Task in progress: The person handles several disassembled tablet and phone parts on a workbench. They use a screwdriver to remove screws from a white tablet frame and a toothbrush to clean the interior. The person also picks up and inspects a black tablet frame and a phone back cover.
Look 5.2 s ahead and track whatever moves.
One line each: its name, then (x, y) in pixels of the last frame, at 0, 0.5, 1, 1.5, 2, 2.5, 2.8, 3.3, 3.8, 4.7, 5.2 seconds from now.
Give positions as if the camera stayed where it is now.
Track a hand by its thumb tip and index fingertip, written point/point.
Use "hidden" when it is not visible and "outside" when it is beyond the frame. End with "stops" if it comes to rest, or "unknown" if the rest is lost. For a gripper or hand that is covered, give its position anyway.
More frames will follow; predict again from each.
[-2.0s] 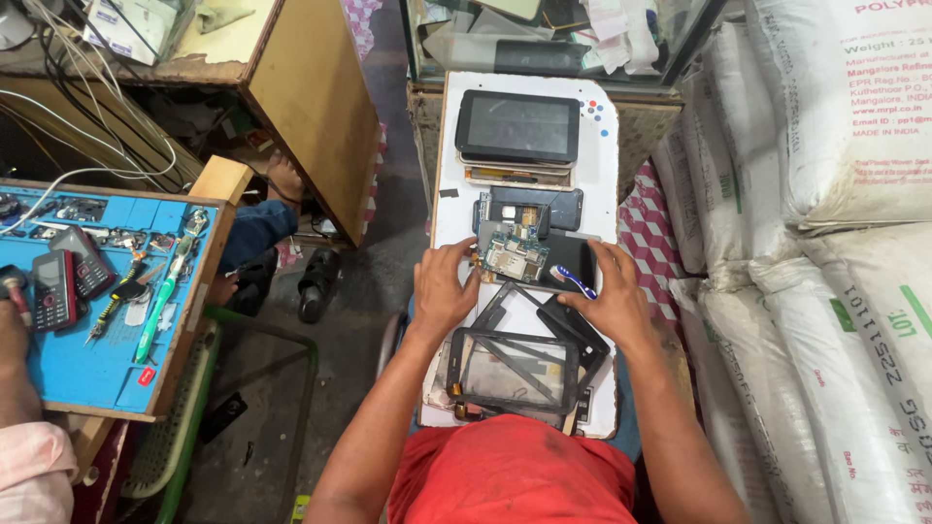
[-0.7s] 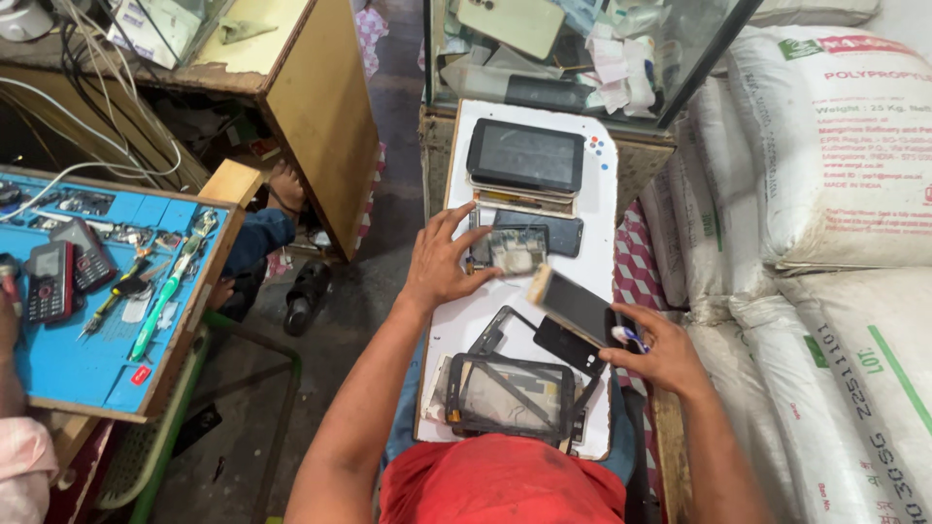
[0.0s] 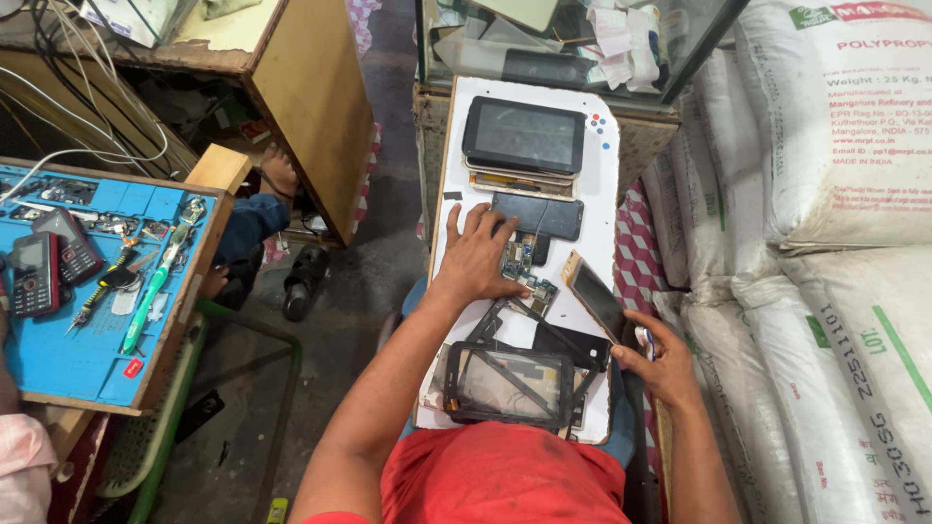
blue and white toothbrush: (648, 344) (670, 331) (672, 337) (661, 338) (652, 340) (644, 343) (641, 342) (643, 344) (640, 347) (645, 349) (652, 353)
gold-backed tablet: (597, 300) (621, 285) (634, 288) (624, 291) (614, 290) (607, 297) (605, 297) (607, 299) (606, 301) (607, 302) (616, 304)
circuit board: (524, 279) (522, 292) (517, 278) (520, 262) (527, 262) (503, 278) (500, 309) (506, 309) (524, 206) (519, 107) (519, 107)
small black backless phone: (533, 249) (527, 274) (533, 281) (535, 276) (544, 268) (512, 265) (512, 265) (512, 265) (512, 265) (518, 269) (556, 132)
left hand: (524, 297)/(510, 222) (520, 311)/(506, 255) (512, 274)/(515, 263) (502, 287)/(519, 258) (513, 287)/(514, 265) (487, 308)/(477, 302) (483, 325)/(469, 299) (502, 307)/(467, 249) (505, 205)/(501, 199) (499, 291)/(499, 246) (535, 157)/(539, 103)
right hand: (613, 353)/(626, 315) (639, 338)/(652, 303) (644, 342)/(657, 306) (635, 346)/(651, 310) (627, 347)/(646, 308) (622, 350)/(638, 313) (622, 350)/(640, 313) (624, 353)/(642, 316) (623, 356)/(643, 317) (623, 356)/(645, 315) (630, 361)/(654, 321)

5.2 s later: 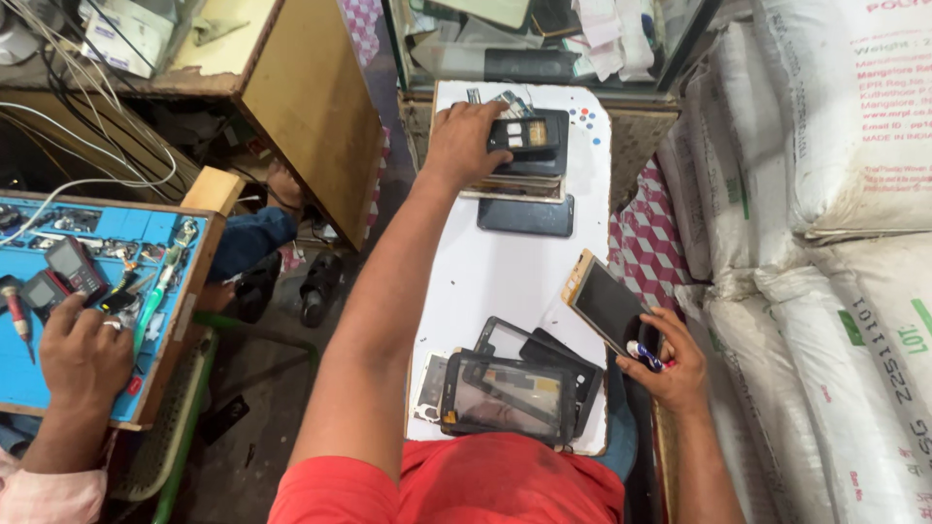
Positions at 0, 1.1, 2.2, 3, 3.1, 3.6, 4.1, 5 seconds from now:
blue and white toothbrush: (645, 354) (517, 429) (494, 441) (553, 394) (553, 392) (548, 374) (725, 386) hidden
gold-backed tablet: (607, 304) (439, 375) (435, 378) (470, 364) (470, 364) (468, 366) (455, 335) (471, 282)
small black backless phone: (523, 134) (481, 144) stops
left hand: (508, 159)/(506, 104) (457, 443)/(425, 327) (458, 449)/(412, 339) (445, 378)/(437, 347) (449, 378)/(442, 354) (437, 376)/(442, 353) (427, 368)/(421, 342) (445, 300)/(419, 260)
right hand: (623, 363)/(647, 320) (478, 453)/(481, 384) (462, 450)/(463, 383) (507, 395)/(504, 382) (507, 397)/(504, 385) (506, 369)/(506, 363) (677, 345)/(661, 321) (804, 460)/(806, 420)

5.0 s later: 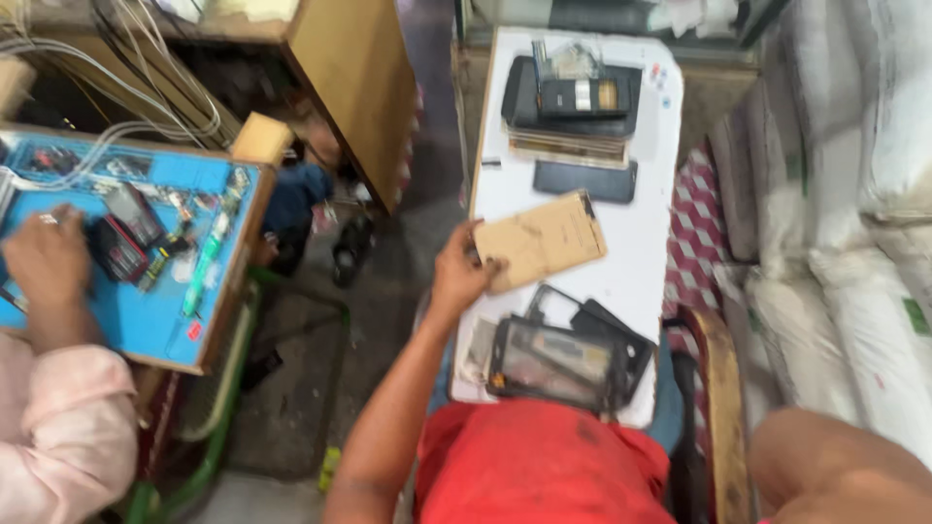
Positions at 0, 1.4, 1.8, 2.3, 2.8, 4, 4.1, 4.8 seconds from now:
blue and white toothbrush: hidden (640, 326) (636, 345) (599, 350) (621, 354) hidden hidden (618, 364)
gold-backed tablet: (539, 242) (563, 234) stops
black-bordered touchscreen glass: (553, 364) (553, 364) (543, 347) (464, 246) (523, 291) (528, 339) (542, 337) (524, 344)
hollow black tablet frame: (572, 332) (572, 332) (572, 332) (575, 331) (552, 321) (540, 343) (559, 337) (573, 306)
left hand: (507, 258)/(483, 214) (489, 328)/(473, 305) (482, 322)/(480, 308) (402, 276)/(403, 254) (451, 285)/(465, 260) (519, 329)/(522, 272) (545, 344)/(528, 275) (481, 304)/(488, 292)
right hand: (901, 457)/(907, 418) (622, 331)/(638, 302) (608, 350)/(614, 331) (584, 394)/(600, 319) (594, 376)/(595, 305) (542, 404)/(539, 312) (563, 408)/(546, 313) (598, 306)/(587, 286)

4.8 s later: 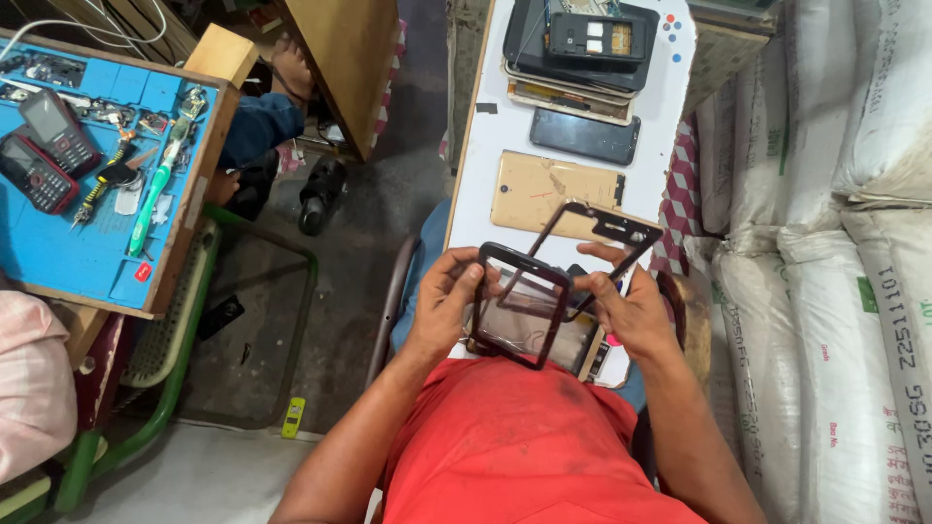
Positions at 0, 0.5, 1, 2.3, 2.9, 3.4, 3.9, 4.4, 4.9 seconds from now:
blue and white toothbrush: (612, 329) (588, 347) hidden (529, 292) (524, 292) (638, 267) (648, 193) (659, 278) (631, 309)
black-bordered touchscreen glass: (520, 306) (501, 299) (509, 297) (491, 271) (486, 270) (541, 221) (564, 190) stops
hollow black tablet frame: (585, 265) (523, 276) (515, 293) (488, 271) (483, 270) (541, 223) (564, 192) (564, 184) (564, 184)
left hand: (476, 263)/(483, 252) (458, 250)/(465, 237) (473, 262)/(482, 227) (423, 286)/(474, 190) (470, 277)/(453, 193) (508, 231)/(474, 171) (517, 201)/(495, 158) (497, 255)/(482, 240) (490, 305)/(479, 283)
right hand: (596, 271)/(585, 250) (554, 275)/(520, 273) (546, 286)/(540, 254) (487, 347)/(519, 256) (491, 347)/(520, 251) (599, 252)/(607, 231) (613, 197)/(635, 181) (622, 286)/(639, 266) (596, 316)/(617, 284)

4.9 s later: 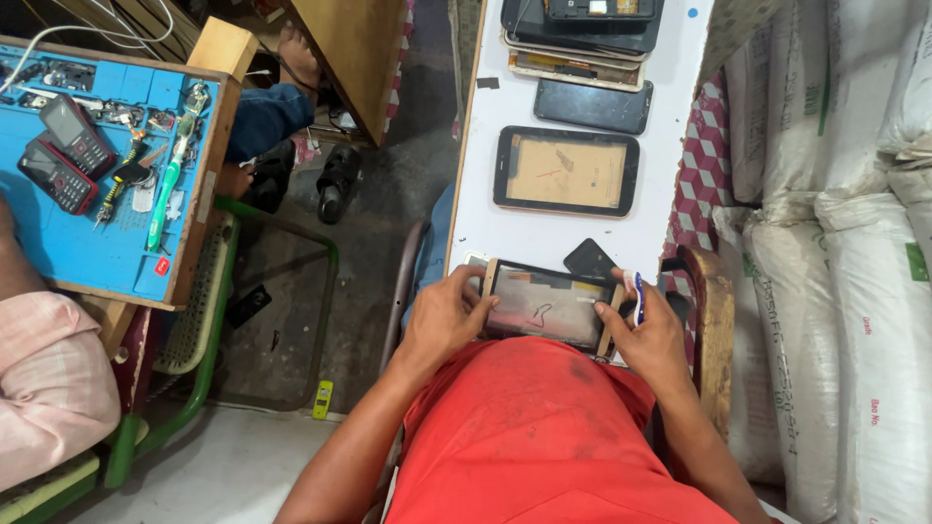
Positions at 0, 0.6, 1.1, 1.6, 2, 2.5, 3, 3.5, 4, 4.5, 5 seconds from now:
blue and white toothbrush: (638, 300) (672, 209) (649, 307) (659, 317) (661, 326) (657, 177) (628, 287) (636, 262) (669, 213) (643, 334) (657, 343)
gold-edged touchscreen glass: (549, 307) (578, 154) (642, 151) stops
black tablet display panel: (546, 311) (546, 311) (546, 311) (543, 299) (558, 258) (580, 141) (571, 136) stops
black phone back cover: (591, 263) (591, 263) (591, 263) (591, 263) (591, 263) (591, 263) (616, 285) (608, 259) (578, 122) stops
small phone battery: (605, 347) (605, 347) (605, 347) (605, 347) (605, 347) (605, 347) (605, 347) (605, 347) (605, 347) (619, 345) (625, 326)
white tablet frame with metal plate: (473, 295) (473, 295) (473, 295) (473, 295) (473, 295) (473, 295) (473, 295) (518, 312) (522, 320) (529, 317) (526, 309)
left hand: (492, 300)/(481, 278) (512, 144)/(505, 131) (473, 308)/(465, 285) (482, 302)/(472, 283) (461, 286)/(467, 262) (519, 161)/(507, 124) (466, 275)/(463, 261) (506, 334)/(493, 280) (493, 325)/(492, 296) (506, 352)/(504, 276) (510, 327)/(479, 266)
right hand: (602, 309)/(623, 274) (625, 202)/(637, 184) (616, 316)/(628, 292) (612, 309)/(617, 296) (619, 307)/(621, 297) (620, 184)/(628, 165) (598, 316)/(633, 263) (598, 278)/(630, 236) (618, 231)/(653, 199) (605, 353)/(627, 330) (617, 340)/(639, 312)

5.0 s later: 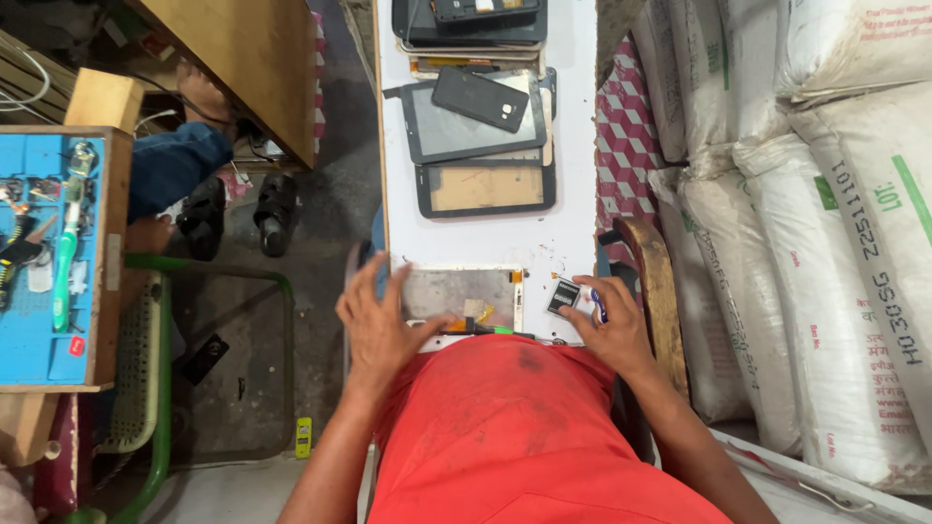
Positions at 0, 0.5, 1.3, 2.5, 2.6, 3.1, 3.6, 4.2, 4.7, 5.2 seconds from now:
blue and white toothbrush: (600, 306) (576, 310) (559, 329) (529, 185) (521, 199) (527, 255) (495, 264) (562, 255) (553, 282) (546, 302)
small phone battery: (564, 297) (564, 304) (544, 287) (544, 287) (544, 287) (544, 287) (544, 287) (544, 287) hidden hidden
green and black screwdriver: (498, 330) (498, 330) (480, 304) (460, 187) (460, 193) (449, 242) (457, 256) (457, 256) hidden hidden
white tablet frame with metal plate: (463, 300) (466, 294) (457, 292) (457, 292) (457, 292) (457, 292) (445, 307) (408, 322) (448, 250) (442, 270)
left hand: (452, 321)/(405, 267) (459, 339)/(422, 269) (461, 312)/(456, 294) (445, 225)/(442, 196) (445, 227)/(440, 200) (428, 260)/(421, 238) (423, 317)/(378, 278) (358, 317)/(341, 301) (388, 277)/(386, 240) (395, 278)/(370, 219)
right hand: (562, 311)/(578, 278) (551, 333)/(565, 289) (545, 333)/(535, 308) (508, 200)/(514, 179) (504, 206)/(511, 182) (497, 270)/(507, 243) (486, 266)/(485, 246) (523, 269)/(519, 255) (518, 285)/(513, 271) (524, 300)/(512, 286)

